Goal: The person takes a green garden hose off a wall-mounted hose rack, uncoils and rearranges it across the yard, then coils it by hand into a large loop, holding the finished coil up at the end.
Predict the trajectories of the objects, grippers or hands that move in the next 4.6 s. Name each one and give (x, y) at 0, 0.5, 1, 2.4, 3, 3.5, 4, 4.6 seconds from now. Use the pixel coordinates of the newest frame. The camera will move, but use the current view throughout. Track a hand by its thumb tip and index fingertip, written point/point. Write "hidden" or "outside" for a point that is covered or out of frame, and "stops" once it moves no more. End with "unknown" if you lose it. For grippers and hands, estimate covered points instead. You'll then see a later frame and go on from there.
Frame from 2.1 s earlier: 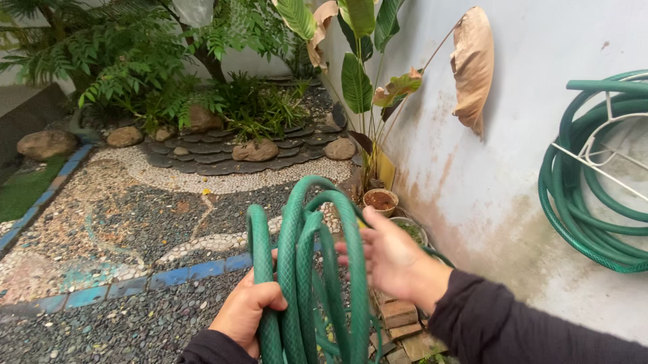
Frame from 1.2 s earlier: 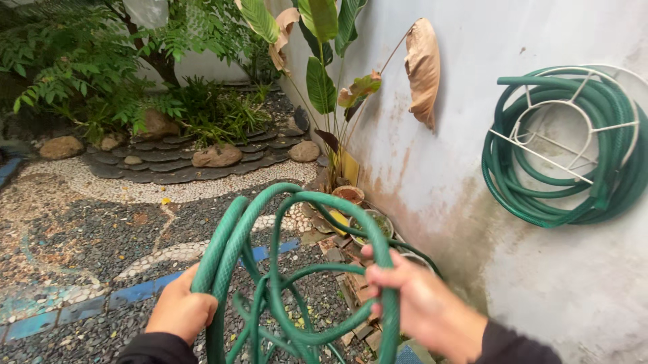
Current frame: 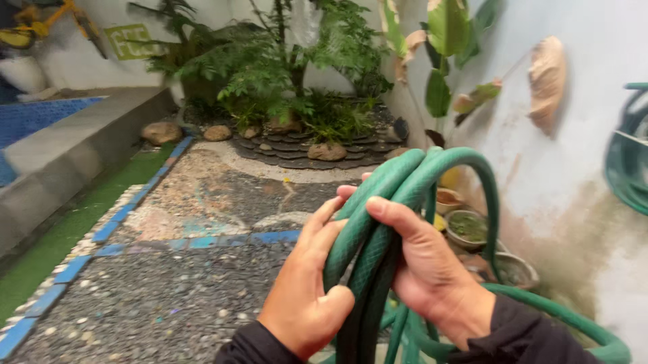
long green garden hose: (405, 258) (174, 254) outside outside outside outside outside hidden
left hand: (343, 290)/(360, 222) (126, 332)/(61, 259) outside outside outside outside outside outside
right hand: (378, 207)/(365, 184) (156, 148)/(166, 141) outside outside outside outside outside outside

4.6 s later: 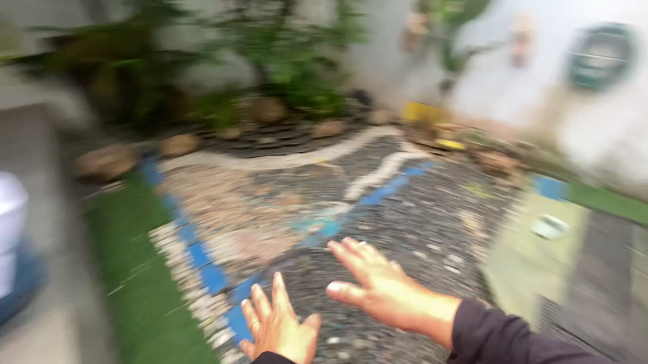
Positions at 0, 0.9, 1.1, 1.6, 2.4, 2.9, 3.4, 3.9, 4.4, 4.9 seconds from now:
short glossy dark green hose: hidden hidden hidden hidden (543, 111) (543, 111) (543, 111) (543, 111) (571, 117) (529, 126)
thick matte green hose: (601, 57) (601, 57) (601, 57) (601, 57) (601, 57) (601, 57) (601, 57) (601, 57) (602, 61) (568, 70)
white wire hose rack: (603, 53) (603, 53) (603, 53) (603, 53) (603, 53) (603, 53) (603, 53) (603, 53) (604, 55) (578, 62)
left hand: (318, 320)/(274, 275) outside outside outside outside outside (628, 68)/(617, 63) (608, 62)/(600, 59) (586, 56)/(580, 51) (576, 57)/(565, 50)
right hand: (332, 293)/(334, 247) outside outside outside outside outside (644, 61)/(637, 62) (611, 81)/(611, 80) (614, 78)/(617, 76) (586, 73)/(585, 73)

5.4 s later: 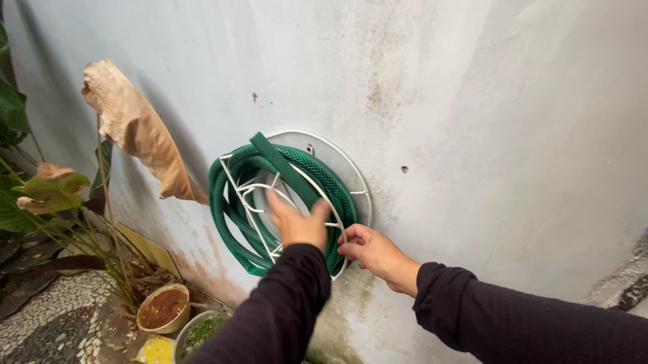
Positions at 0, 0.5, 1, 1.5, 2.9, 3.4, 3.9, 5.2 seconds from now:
short glossy dark green hose: (309, 182) (332, 210) (360, 218) (383, 211) (423, 191) (401, 197) (384, 197) (230, 225)
thick matte green hose: (281, 207) (296, 221) (324, 236) (350, 241) (394, 248) (378, 242) (381, 238) (363, 231)
white wire hose rack: (289, 202) (295, 211) (328, 218) (343, 213) (351, 219) (340, 211) (336, 207) (304, 230)
left hand: (325, 203)/(267, 187) (341, 204)/(303, 209) (345, 184)/(342, 198) (379, 176)/(308, 184) (384, 167)/(349, 191) (378, 176)/(325, 190) (372, 153)/(314, 180) (23, 198)/(65, 205)
right hand: (347, 248)/(344, 247) (408, 254)/(405, 240) (384, 262)/(412, 228) (410, 226)/(436, 195) (429, 188)/(420, 186) (438, 194)/(420, 222) (421, 185)/(409, 189) (399, 182)/(395, 181)

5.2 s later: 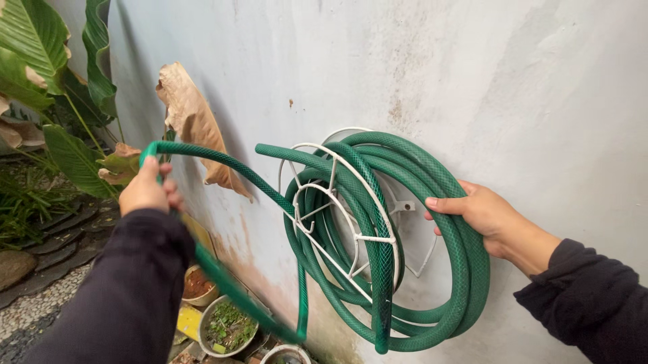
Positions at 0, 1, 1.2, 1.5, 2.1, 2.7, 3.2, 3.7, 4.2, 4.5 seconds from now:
short glossy dark green hose: (273, 217) (267, 246) (266, 243) (265, 245) (312, 239) (246, 250) (256, 184) (237, 178) outside outside
thick matte green hose: (390, 241) (372, 228) (368, 226) (343, 219) stops
left hand: (149, 155)/(171, 165) (230, 233)/(236, 239) (256, 222)/(254, 216) (249, 179)/(262, 182) (259, 227)/(293, 228) (198, 220)/(201, 220) (201, 229)/(206, 223) (173, 176)/(180, 174) outside outside
right hand: (430, 200)/(427, 198) (421, 217)/(427, 205) (423, 217)/(429, 204) (411, 196)/(414, 173) (293, 173)/(294, 182) (380, 167)/(384, 172) (372, 153)/(375, 147) (290, 77)/(292, 66) outside/(47, 324) unknown

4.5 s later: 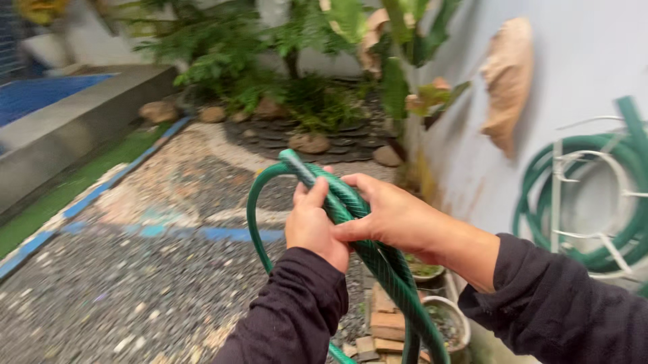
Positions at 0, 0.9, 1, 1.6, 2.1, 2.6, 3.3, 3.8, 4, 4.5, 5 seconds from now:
short glossy dark green hose: (354, 243) (57, 341) (7, 345) outside outside outside outside outside outside hidden hidden
left hand: (320, 177)/(326, 166) outside outside outside outside outside outside outside outside outside outside
right hand: (336, 230)/(333, 188) outside/(1, 259) outside outside outside outside outside outside outside outside outside

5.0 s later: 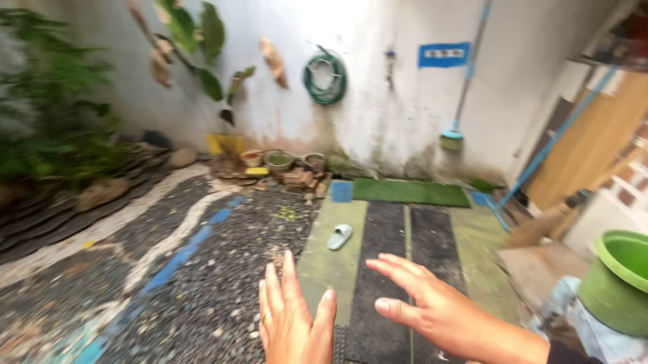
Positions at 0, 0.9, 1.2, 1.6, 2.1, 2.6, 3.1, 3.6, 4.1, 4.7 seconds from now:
thick matte green hose: (325, 78) (325, 78) (325, 78) (325, 78) (325, 78) (325, 78) (325, 78) (327, 57) (325, 76) (321, 70)
left hand: (330, 299)/(284, 254) (386, 95)/(372, 75) (385, 76)/(372, 60) (361, 57)/(351, 42) (341, 54)/(332, 47) (336, 57)/(328, 57) (336, 61)/(331, 63) (334, 60)/(334, 63) (336, 60)/(337, 63) (320, 103)/(313, 106)
right hand: (382, 310)/(369, 265) (412, 87)/(415, 81) (402, 74)/(401, 68) (378, 50)/(375, 48) (357, 53)/(356, 54) (338, 69)/(339, 73) (333, 78)/(335, 84) (333, 62)/(330, 61) (353, 87)/(353, 88) (344, 81)/(343, 85)

